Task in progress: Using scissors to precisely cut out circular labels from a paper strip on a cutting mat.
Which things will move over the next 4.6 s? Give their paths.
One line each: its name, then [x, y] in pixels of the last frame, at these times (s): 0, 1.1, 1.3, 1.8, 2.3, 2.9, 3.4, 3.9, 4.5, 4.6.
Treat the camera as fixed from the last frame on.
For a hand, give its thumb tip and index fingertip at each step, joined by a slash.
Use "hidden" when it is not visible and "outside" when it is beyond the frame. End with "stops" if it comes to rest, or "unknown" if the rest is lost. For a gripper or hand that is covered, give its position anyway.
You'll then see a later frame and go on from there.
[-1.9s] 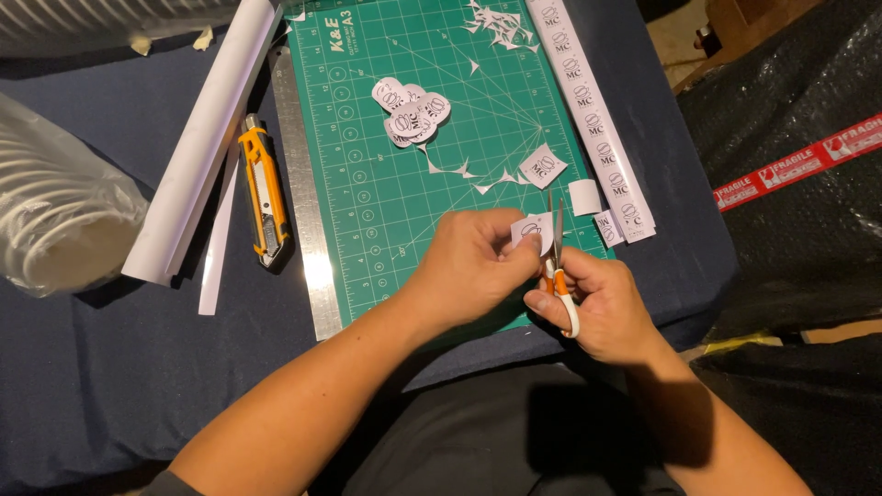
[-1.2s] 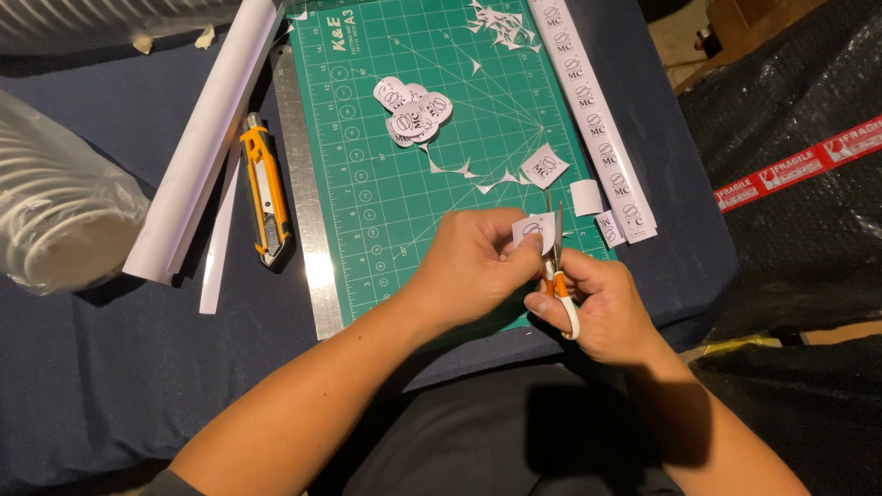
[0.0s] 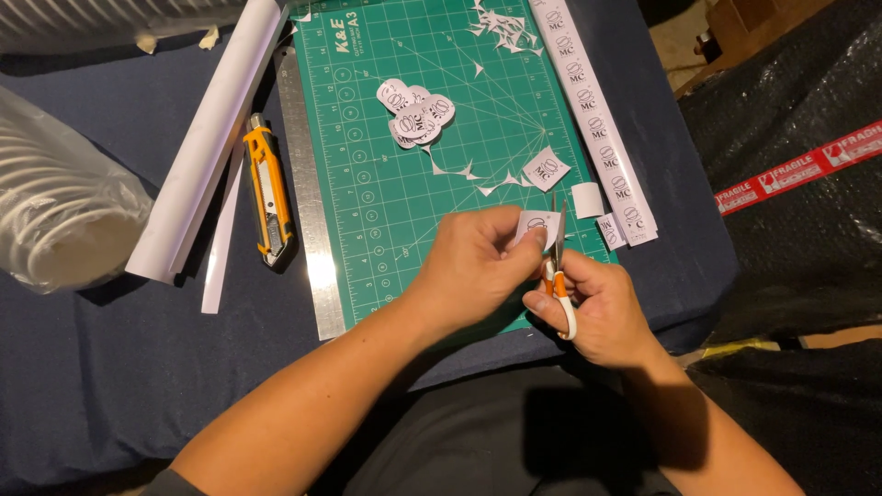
white paper label with MC logo: [537, 230] [538, 230] [539, 234] [540, 240] [540, 242] [539, 247] [536, 247] [529, 253] [534, 239] [536, 234]
left hand: [537, 233]/[518, 264] [545, 234]/[526, 261] [536, 238]/[521, 263] [543, 251]/[535, 276] [536, 251]/[519, 272] [545, 259]/[533, 283] [540, 258]/[528, 280] [539, 264]/[537, 285] [537, 246]/[540, 264] [546, 241]/[550, 259]
right hand: [530, 298]/[538, 292] [537, 298]/[538, 288] [535, 303]/[537, 288] [536, 304]/[539, 290] [539, 307]/[538, 291] [538, 311]/[539, 295] [537, 309]/[538, 296] [533, 317]/[535, 302] [537, 304]/[537, 291] [534, 301]/[537, 287]

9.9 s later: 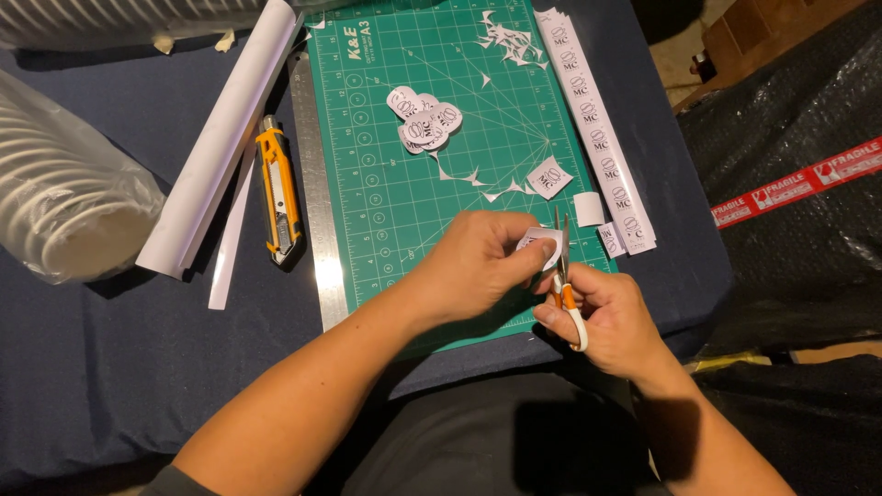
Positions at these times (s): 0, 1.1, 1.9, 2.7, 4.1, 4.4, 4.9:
white paper label with MC logo: [543, 247] [537, 230] stops
left hand: [551, 247]/[541, 275] [547, 225]/[542, 249] [539, 226]/[536, 259] stops
right hand: [539, 311]/[539, 296] [523, 309]/[522, 294] [520, 295]/[523, 294] [525, 295]/[528, 288] [532, 302]/[537, 292] stops

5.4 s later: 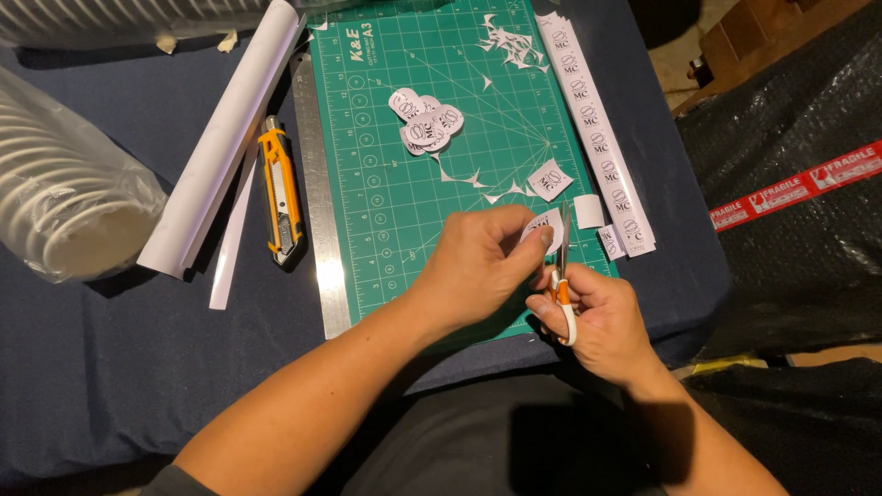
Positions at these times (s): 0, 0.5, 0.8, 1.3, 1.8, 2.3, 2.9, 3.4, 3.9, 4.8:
left hand: [549, 232]/[551, 255] [548, 240]/[547, 262] [546, 241]/[541, 263] [545, 241]/[545, 264] [547, 241]/[542, 263] [544, 239]/[542, 261] [544, 245]/[540, 262] [547, 252]/[542, 269] [540, 239]/[540, 258] [539, 239]/[542, 254]

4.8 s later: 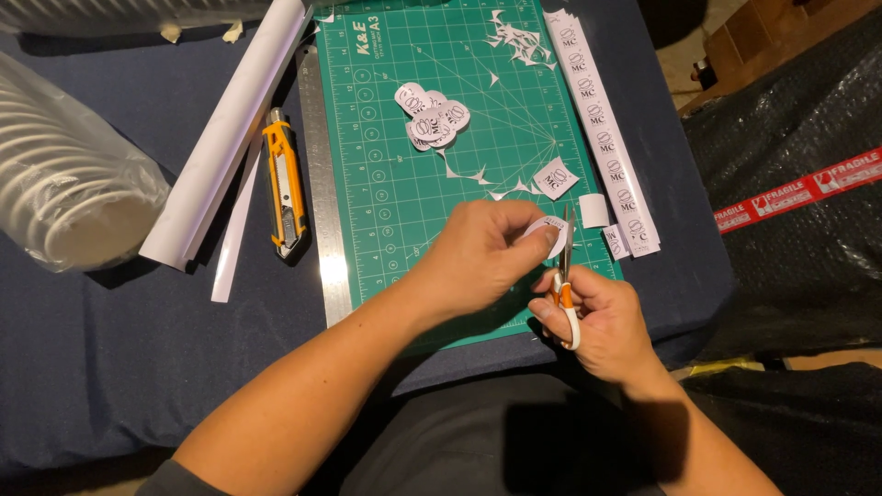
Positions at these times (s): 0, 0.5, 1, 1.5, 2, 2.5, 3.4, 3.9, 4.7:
white paper label with MC logo: [547, 236] [545, 241] [547, 241] [548, 245] [549, 244] [544, 248] [542, 250] [540, 252] [535, 259]
left hand: [547, 237]/[550, 253] [553, 243]/[552, 263] [557, 243]/[558, 264] [557, 246]/[554, 271] [556, 243]/[557, 266] [554, 250]/[550, 270] [549, 254]/[551, 272] [544, 255]/[546, 272] [538, 261]/[523, 279]

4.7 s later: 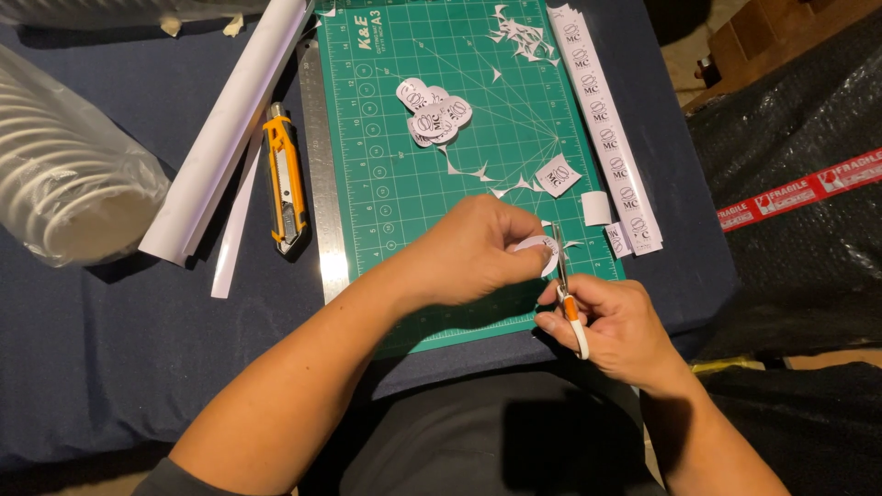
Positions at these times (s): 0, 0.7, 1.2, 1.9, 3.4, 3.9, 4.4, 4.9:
orange and white scissors: [564, 291] [564, 293] [580, 259] [627, 216] [572, 267] [572, 283] [568, 284] [567, 288]
white paper label with MC logo: [536, 255] [533, 258] [547, 220] [559, 223] [552, 238] [546, 259] [541, 259] [539, 262]
left hand: [540, 258]/[524, 276] [535, 262]/[515, 279] [554, 223]/[557, 233] [571, 228]/[580, 196] [563, 231]/[568, 232] [555, 260]/[558, 269] [551, 260]/[551, 271] [554, 265]/[554, 275]
right hand: [543, 319]/[545, 304] [544, 322]/[545, 309] [546, 283]/[546, 256] [566, 234]/[588, 206] [538, 293]/[546, 290] [543, 315]/[554, 311] stops

